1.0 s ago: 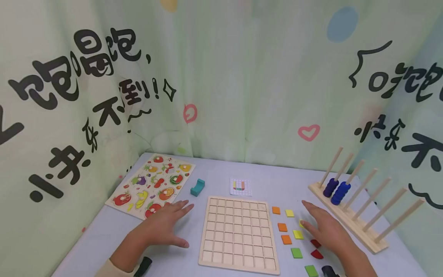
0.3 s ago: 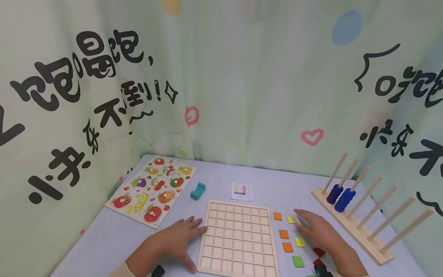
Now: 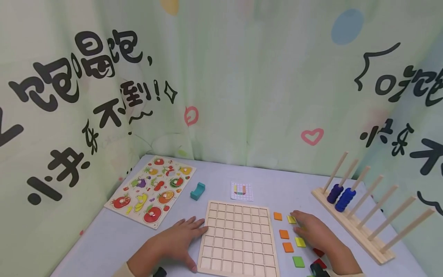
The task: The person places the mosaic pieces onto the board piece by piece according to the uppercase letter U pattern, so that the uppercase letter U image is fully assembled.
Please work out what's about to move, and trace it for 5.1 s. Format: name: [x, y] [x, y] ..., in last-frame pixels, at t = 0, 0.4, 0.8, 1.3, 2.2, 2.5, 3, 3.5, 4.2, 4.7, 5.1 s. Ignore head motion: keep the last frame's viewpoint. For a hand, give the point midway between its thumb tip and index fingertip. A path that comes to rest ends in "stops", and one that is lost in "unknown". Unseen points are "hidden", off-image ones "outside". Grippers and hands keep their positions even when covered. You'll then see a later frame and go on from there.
yellow square tile: [291, 219] [292, 221] [291, 222] [292, 222] [291, 219] [284, 219] [270, 217] [257, 217] [236, 216] [226, 214] [222, 215]
right hand: [295, 220] [295, 221] [296, 221] [294, 221] [292, 218] [285, 218] [272, 216] [260, 216] [240, 215] [230, 214] [226, 213]

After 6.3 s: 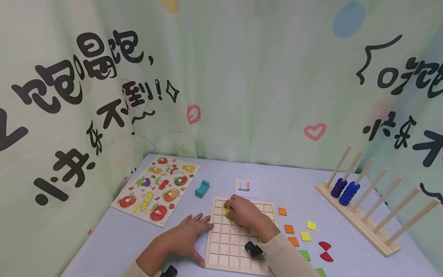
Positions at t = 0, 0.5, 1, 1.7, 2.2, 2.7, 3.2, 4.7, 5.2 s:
yellow square tile: [311, 225] [311, 225] [311, 225] [311, 225] [311, 225] [311, 225] [311, 226] [283, 218] [267, 218]
right hand: [230, 209] [241, 212] [257, 215] [279, 218] [297, 220] [309, 224] [312, 226] [285, 218] [270, 217]

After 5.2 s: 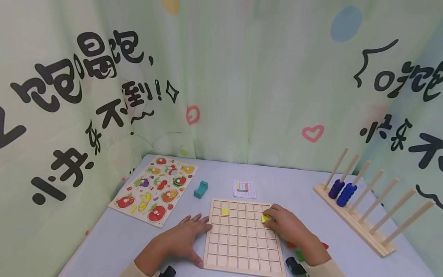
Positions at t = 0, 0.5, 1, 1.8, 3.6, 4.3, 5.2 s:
yellow square tile: [266, 219] [257, 218] [246, 219] [230, 216] [225, 219] stops
right hand: [268, 218] [260, 217] [249, 217] [233, 215] [229, 217] [247, 221] [282, 228]

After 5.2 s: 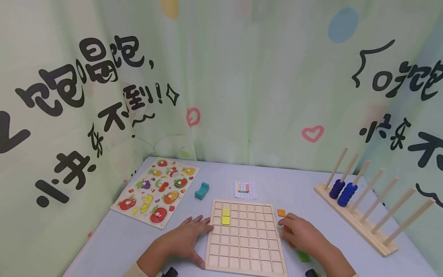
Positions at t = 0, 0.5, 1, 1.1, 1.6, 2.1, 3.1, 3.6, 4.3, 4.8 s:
yellow square tile: [304, 236] [304, 236] [304, 237] [305, 237] [303, 236] [299, 236] [288, 230] [266, 226] [247, 227] [236, 229]
right hand: [283, 228] [299, 232] [303, 237] [304, 238] [304, 236] [300, 234] [289, 231] [269, 225] [249, 226] [239, 227]

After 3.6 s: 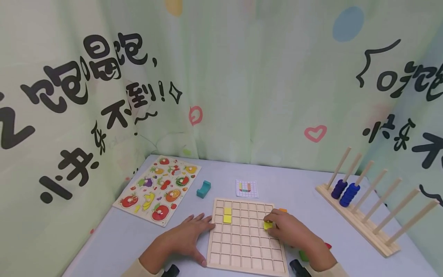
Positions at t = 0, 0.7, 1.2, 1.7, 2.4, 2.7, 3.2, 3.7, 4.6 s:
yellow square tile: [268, 225] [249, 226] [238, 228] [230, 228] stops
right hand: [271, 224] [251, 225] [241, 226] [234, 226] [230, 225] [231, 226] [249, 227] [274, 231] [309, 236]

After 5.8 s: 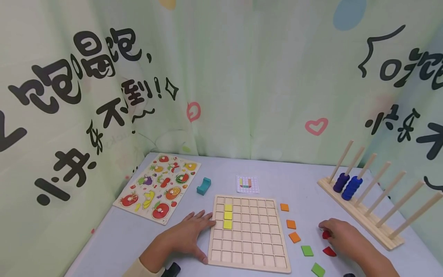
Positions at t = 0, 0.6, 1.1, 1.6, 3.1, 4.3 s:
red quarter-circle tile: [326, 235] [325, 233] [322, 233] [310, 227] [273, 226] [242, 227]
right hand: [325, 233] [324, 236] [322, 234] [310, 228] [275, 226] [245, 227]

